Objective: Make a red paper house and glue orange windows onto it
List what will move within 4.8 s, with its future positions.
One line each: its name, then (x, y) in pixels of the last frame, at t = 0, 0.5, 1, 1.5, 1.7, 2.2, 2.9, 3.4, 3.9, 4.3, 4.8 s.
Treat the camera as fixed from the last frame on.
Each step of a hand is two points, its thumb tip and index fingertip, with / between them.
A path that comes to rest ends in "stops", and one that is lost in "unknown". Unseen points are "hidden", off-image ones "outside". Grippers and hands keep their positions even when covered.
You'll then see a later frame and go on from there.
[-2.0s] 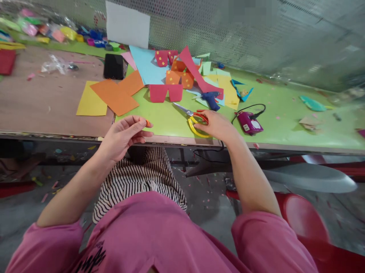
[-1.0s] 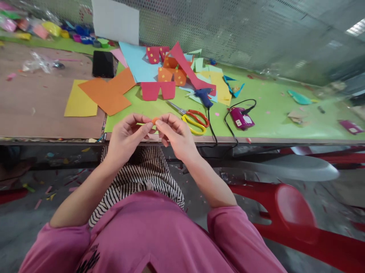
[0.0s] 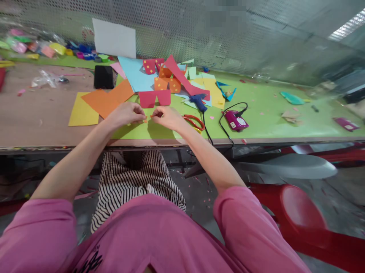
scissors with red and yellow handles: (193, 124) (193, 124) (193, 124) (193, 124) (181, 121) (183, 121) (170, 141) (170, 143) (171, 143) (172, 146) (175, 145)
small orange paper piece: (146, 119) (149, 117) (151, 115) (154, 115) (148, 116) (144, 116) (141, 115) (143, 122) stops
left hand: (147, 118)/(144, 118) (150, 115)/(148, 116) (152, 116)/(149, 116) (155, 116)/(151, 117) (148, 112)/(145, 114) (141, 113)/(138, 114) (139, 115)/(133, 113) (141, 122)/(136, 122) (142, 123)/(136, 123) (143, 125)/(136, 126) (144, 125)/(137, 126)
right hand: (152, 119)/(152, 119) (149, 117)/(152, 120) (150, 112)/(153, 115) (157, 115)/(159, 118) (180, 123)/(177, 120) (189, 127)/(187, 121) (158, 153)/(172, 136) (162, 153)/(176, 136) (163, 153)/(176, 138) (163, 156)/(178, 141) (166, 156)/(181, 142)

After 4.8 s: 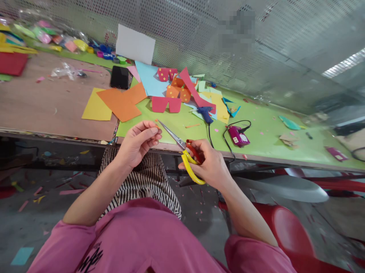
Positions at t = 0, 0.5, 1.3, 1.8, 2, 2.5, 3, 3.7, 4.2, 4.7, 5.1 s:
scissors with red and yellow handles: (186, 152) (184, 152) (189, 152) (194, 145) (198, 140) (198, 136) (199, 138) (196, 141) (192, 153) (190, 156) (188, 160)
small orange paper piece: (157, 123) (158, 126) (160, 131) (156, 123) (156, 124) (156, 124) (156, 124) hidden hidden hidden hidden
small orange paper piece: hidden hidden hidden hidden hidden hidden hidden (162, 114) (166, 120) stops
left hand: (161, 128)/(153, 128) (162, 131)/(155, 130) (162, 131)/(156, 130) (157, 126)/(154, 124) (152, 121)/(150, 121) (154, 119)/(154, 118) (157, 116)/(155, 114) (162, 113)/(162, 111) (165, 121)/(163, 116) (162, 118)/(160, 114) (165, 118)/(161, 113)
right hand: (175, 161)/(189, 150) (174, 162)/(187, 148) (178, 160)/(194, 151) (184, 152)/(199, 147) (190, 142)/(202, 141) (190, 139)/(201, 137) (190, 140)/(200, 138) (184, 147)/(196, 144) (179, 164)/(192, 155) (179, 167)/(190, 159) (185, 174)/(183, 164)

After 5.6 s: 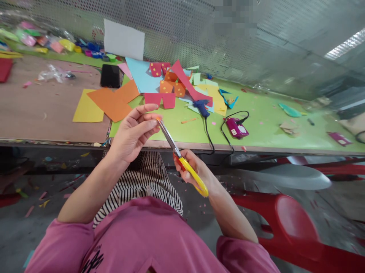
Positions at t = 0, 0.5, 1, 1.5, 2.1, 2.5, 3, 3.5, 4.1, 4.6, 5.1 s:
scissors with red and yellow handles: (181, 159) (181, 160) (181, 161) (182, 161) (181, 162) (180, 162) (181, 162) (181, 162) (182, 166) (190, 140) (196, 125)
small orange paper piece: (159, 118) (158, 118) (159, 119) (161, 124) (157, 121) (156, 120) (156, 121) (157, 122) (156, 127) (144, 114) (150, 118)
left hand: (159, 121)/(155, 108) (156, 116)/(152, 107) (157, 117)/(154, 106) (162, 121)/(159, 115) (157, 119)/(153, 115) (155, 116)/(155, 110) (156, 118)/(154, 111) (157, 120)/(156, 112) (158, 126)/(156, 118) (145, 115)/(147, 112) (148, 112)/(147, 114)
right hand: (181, 172)/(177, 162) (178, 174)/(178, 164) (178, 176)/(179, 165) (179, 176)/(179, 166) (173, 177)/(176, 167) (177, 177)/(178, 166) (179, 180)/(178, 167) (179, 179)/(178, 166) (178, 183)/(177, 170) unknown

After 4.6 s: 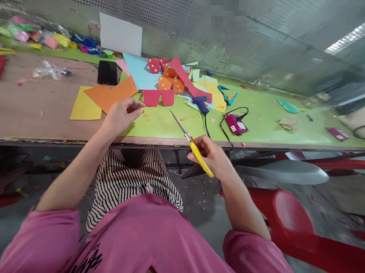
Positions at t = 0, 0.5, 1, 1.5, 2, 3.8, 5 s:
scissors with red and yellow handles: (190, 136) (195, 120) (194, 117) (200, 120) (200, 114) stops
blue hot glue gun: (200, 103) (200, 103) (200, 103) (200, 103) (200, 103) (235, 88) (167, 92)
small orange paper piece: (143, 111) (148, 116) stops
left hand: (143, 112)/(145, 109) (146, 109)/(146, 111) (149, 108)/(147, 112) (133, 106)/(132, 112) (121, 115)/(123, 111) (145, 96)/(145, 91) (146, 95)/(144, 96)

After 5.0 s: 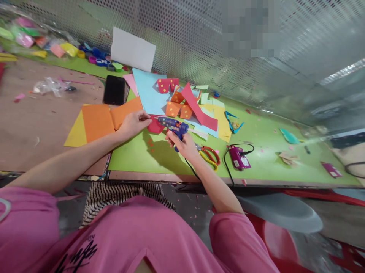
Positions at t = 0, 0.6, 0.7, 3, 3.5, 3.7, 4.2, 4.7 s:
blue hot glue gun: (174, 127) (170, 126) (169, 125) (184, 130) (212, 149) (221, 142) (218, 143) (218, 144)
plain red paper glasses-shaped cutout: (157, 125) (156, 126) (156, 126) (163, 125) stops
right hand: (166, 131)/(167, 139) (163, 130)/(166, 141) (163, 130)/(166, 140) (176, 134)/(181, 140) (209, 155)/(212, 151) (217, 151)/(220, 146) (213, 145)/(214, 143) (152, 151)/(152, 151)

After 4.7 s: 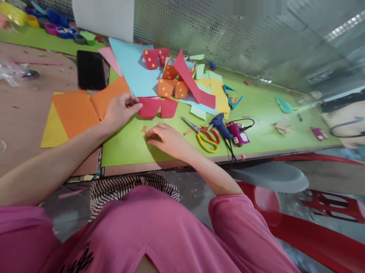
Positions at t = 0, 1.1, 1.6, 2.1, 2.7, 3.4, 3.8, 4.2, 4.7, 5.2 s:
plain red paper glasses-shaped cutout: (158, 108) (145, 110) (148, 106) (147, 108) (146, 108) (148, 113) stops
small orange paper piece: (145, 133) hidden (144, 103) (142, 100) (143, 101) (145, 103) (149, 105) (151, 106) (153, 115) (153, 119)
left hand: (141, 105)/(138, 104) (142, 106)/(141, 104) (142, 104)/(140, 103) (142, 104)/(141, 102) (142, 105)/(141, 102) (137, 102)/(140, 97) (144, 106)/(148, 105) (144, 108)/(147, 111) (146, 116)/(150, 114) (151, 119)/(149, 119)
right hand: (148, 140)/(149, 139) (144, 99)/(143, 100) (149, 109)/(142, 104) (144, 100)/(144, 100) (145, 103)/(148, 104) (147, 103)/(152, 106) (147, 106)/(154, 109) (148, 109)/(155, 111) (150, 117)/(156, 118) (153, 119)/(157, 120)

